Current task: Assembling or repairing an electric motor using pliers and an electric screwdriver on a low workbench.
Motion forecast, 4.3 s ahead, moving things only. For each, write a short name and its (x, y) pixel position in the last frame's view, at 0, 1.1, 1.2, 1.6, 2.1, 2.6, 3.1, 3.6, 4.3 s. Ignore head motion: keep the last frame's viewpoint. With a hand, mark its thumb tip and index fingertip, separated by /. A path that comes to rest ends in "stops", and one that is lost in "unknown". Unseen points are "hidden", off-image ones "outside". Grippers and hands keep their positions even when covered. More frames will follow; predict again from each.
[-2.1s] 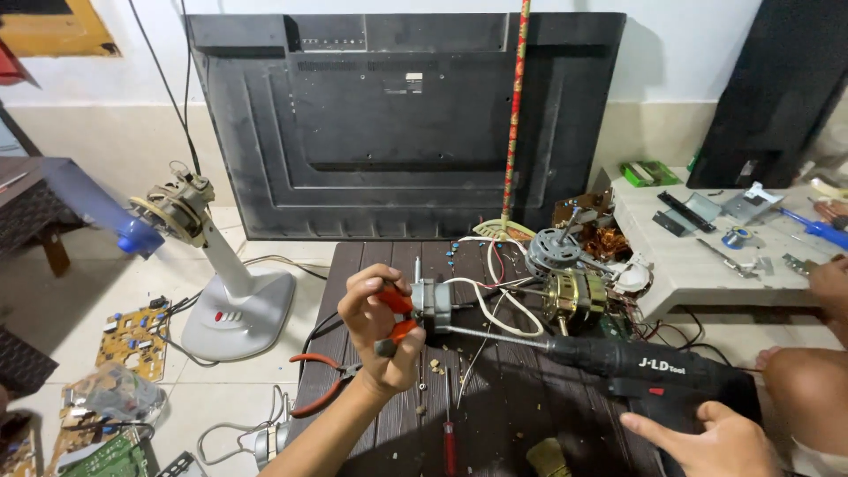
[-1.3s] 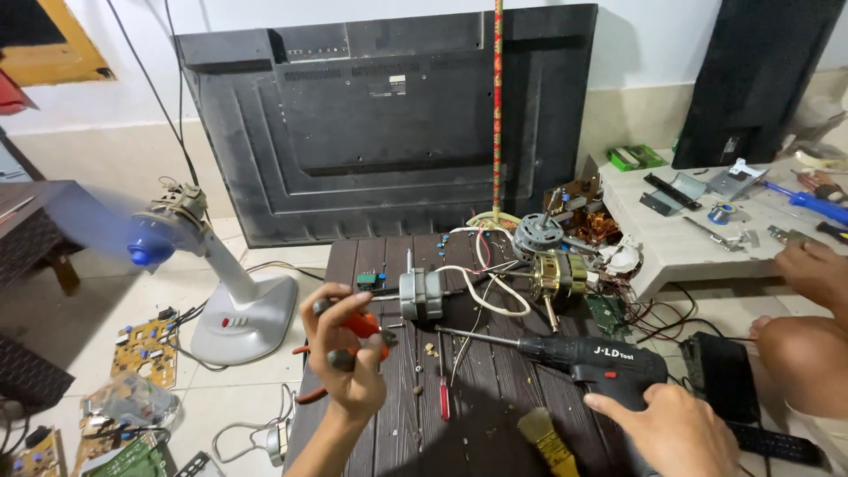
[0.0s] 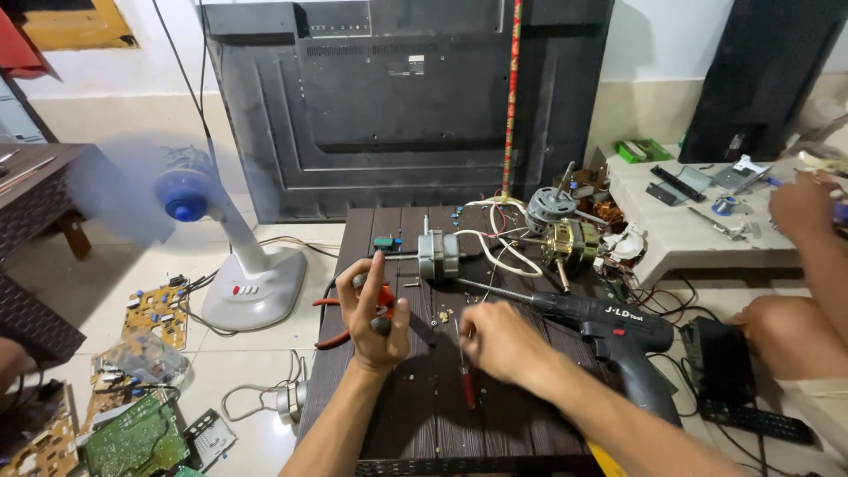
orange and grey pliers: (380, 302) (379, 300) (381, 300) (382, 299) (382, 305) (388, 307) (392, 305) (389, 302) (390, 236)
silver fan motor with wires: (439, 256) (435, 254) (435, 250) (439, 250) (436, 254) (440, 220) (449, 246) (433, 268) (433, 263)
left hand: (403, 299)/(380, 253) (400, 297)/(386, 254) (404, 298)/(389, 254) (404, 297)/(391, 256) (406, 299)/(397, 257) (408, 301)/(404, 263) (408, 296)/(409, 262) (406, 292)/(405, 258) (406, 241)/(422, 200)
right hand: (461, 356)/(464, 358) (440, 287)/(430, 228) (438, 282)/(429, 222) (438, 278)/(425, 223) (433, 294)/(424, 228) (429, 254)/(450, 192) (448, 221)/(437, 238) (422, 248)/(431, 255) (422, 240)/(422, 244)

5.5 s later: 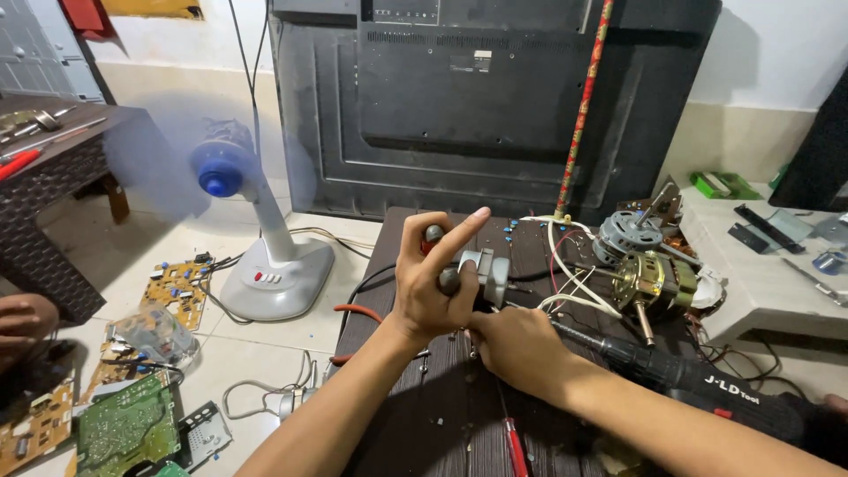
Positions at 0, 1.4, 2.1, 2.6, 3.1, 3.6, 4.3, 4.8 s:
orange and grey pliers: (440, 260) (427, 244) (426, 246) (425, 243) (429, 250) (441, 250) stops
silver fan motor with wires: (485, 277) (474, 274) (483, 276) (470, 261) (471, 269) (480, 267) stops
left hand: (460, 260)/(479, 215) (451, 250)/(460, 205) (443, 247)/(461, 221) (458, 258)/(470, 244) (454, 286)/(462, 266) (464, 296)/(471, 285) stops
right hand: (471, 334)/(467, 331) (495, 297)/(490, 282) (484, 364)/(473, 355) (461, 295)/(479, 284) (475, 292)/(479, 281) (475, 288)/(478, 281) (497, 291)/(497, 280) (496, 288)/(496, 279)

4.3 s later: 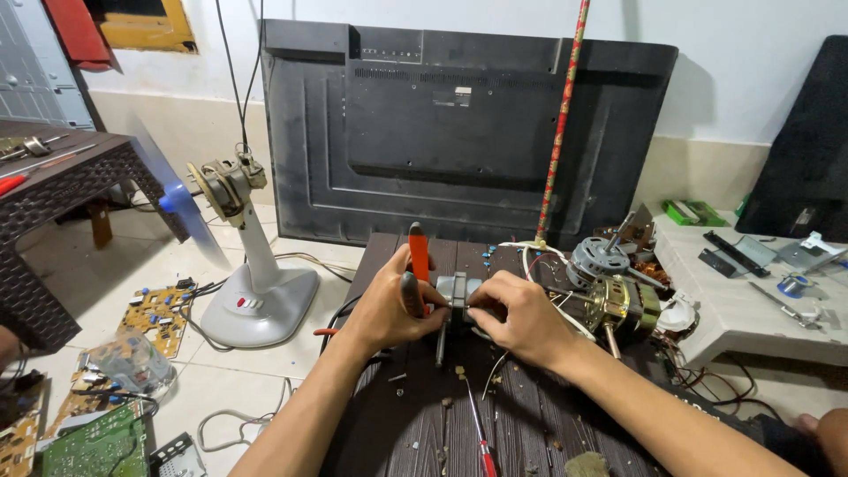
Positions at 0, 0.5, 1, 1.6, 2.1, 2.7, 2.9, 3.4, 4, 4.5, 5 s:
orange and grey pliers: (416, 274) (416, 273) (417, 274) (415, 273) (416, 272) (388, 254) (372, 267) (411, 302) (420, 303) (422, 311) (422, 313)
black cordless drill: (682, 408) hidden hidden hidden hidden (669, 404) (677, 410) (676, 411) (720, 444) (731, 441) (697, 379)
left hand: (440, 318)/(443, 306) (441, 317)/(444, 304) (442, 317)/(442, 304) (443, 317)/(441, 304) (441, 316)/(441, 303) (419, 265)/(418, 256) (402, 272)/(369, 203) (437, 310)/(417, 237) (445, 297)/(455, 259) (449, 298)/(466, 272) (448, 297)/(467, 272)
right hand: (471, 313)/(470, 303) (469, 310)/(469, 302) (470, 312)/(472, 306) (470, 305)/(473, 302) (467, 306)/(472, 303) (620, 400)/(684, 418) (626, 431)/(722, 442) (638, 442)/(734, 442) outside/(770, 446) outside/(755, 414) (665, 422)/(729, 353)

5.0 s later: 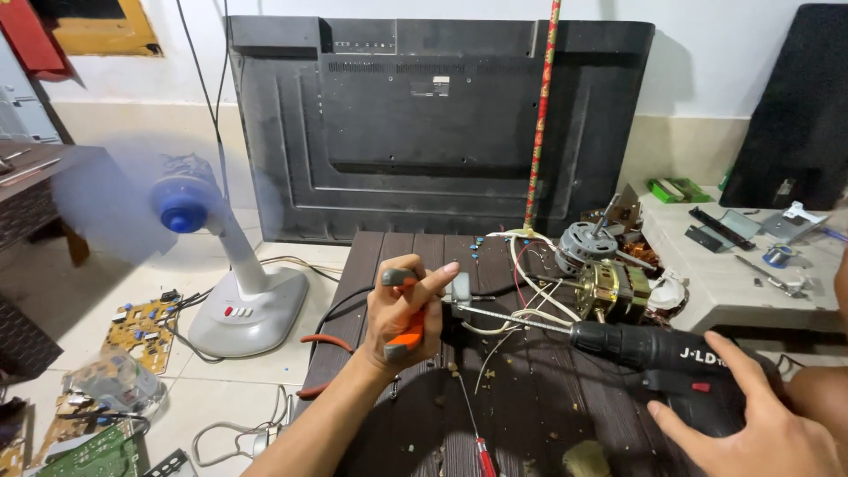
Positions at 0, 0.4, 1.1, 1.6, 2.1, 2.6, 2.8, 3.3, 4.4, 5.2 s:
orange and grey pliers: (407, 315) (406, 312) (405, 313) (400, 310) (399, 305) (403, 309) (403, 308) (403, 309) (410, 310) (361, 281)
black cordless drill: (689, 362) (683, 354) (682, 352) (679, 350) (681, 325) (678, 324) (678, 322) (673, 320) (672, 321) (665, 387)
left hand: (433, 297)/(451, 270) (431, 297)/(450, 269) (432, 295)/(448, 268) (429, 293)/(447, 267) (426, 290)/(444, 264) (429, 290)/(446, 266) (429, 291)/(446, 266) (429, 290)/(447, 266) (436, 291)/(452, 268) (391, 269)/(375, 226)
right hand: (660, 407)/(720, 333) (656, 396)/(717, 322) (652, 394)/(709, 325) (651, 396)/(710, 320) (663, 371)/(708, 296) (668, 368)/(702, 293) (668, 368)/(701, 291) (660, 370)/(694, 290) (656, 369)/(689, 293) (644, 427)/(691, 359)

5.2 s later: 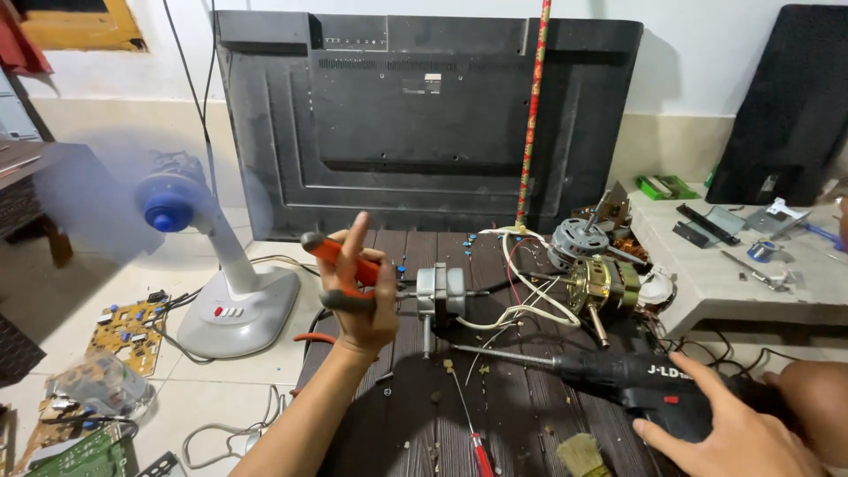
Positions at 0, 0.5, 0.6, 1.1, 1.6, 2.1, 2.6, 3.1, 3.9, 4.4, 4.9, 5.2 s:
orange and grey pliers: (354, 278) (343, 270) (341, 274) (325, 266) (328, 268) (328, 268) (346, 263) (403, 248) (418, 298) (405, 305) (385, 304) (470, 453)
silver fan motor with wires: (440, 290) (440, 290) (440, 290) (440, 290) (440, 290) (440, 290) (440, 290) (442, 290) (453, 340) (445, 340) stops
small metal screw: hidden hidden hidden hidden hidden hidden hidden hidden hidden hidden (516, 390) (531, 366)
left hand: (384, 266)/(366, 223) (366, 258)/(347, 214) (363, 262)/(345, 219) (344, 253)/(331, 217) (347, 256)/(336, 223) (344, 255)/(337, 222) (364, 255)/(375, 235) (431, 260)/(423, 256) (444, 316)/(438, 320) (437, 315)/(431, 316) (428, 319)/(419, 294) (481, 456)/(472, 466)
right hand: (636, 418)/(680, 351) (584, 414)/(584, 374) (524, 428)/(509, 405) (399, 390)/(391, 388) (408, 385)/(395, 387) (385, 392)/(391, 389) (434, 417)/(416, 414) (433, 431)/(424, 424) outside (493, 426)/(491, 424) (521, 393)/(518, 391) (538, 375)/(533, 368)

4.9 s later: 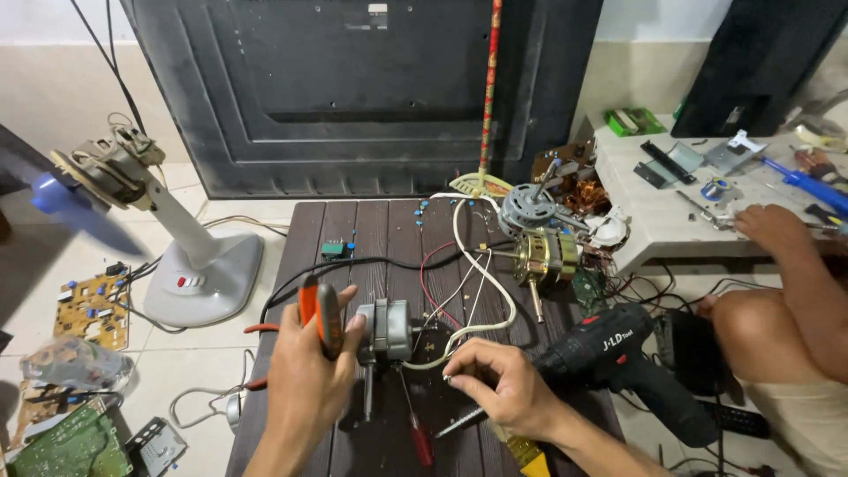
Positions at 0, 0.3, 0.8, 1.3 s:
orange and grey pliers: (319, 311) (413, 425) (423, 422) (420, 416)
small metal screw: (448, 379) (464, 354) (601, 370) (706, 383)
left hand: (361, 324)/(355, 294) (423, 427)/(415, 436) (437, 430)/(433, 441) (427, 420)/(421, 439)
right hand: (452, 381)/(449, 380) (470, 362)/(465, 356) (682, 334)/(683, 328) (714, 391)/(712, 377)

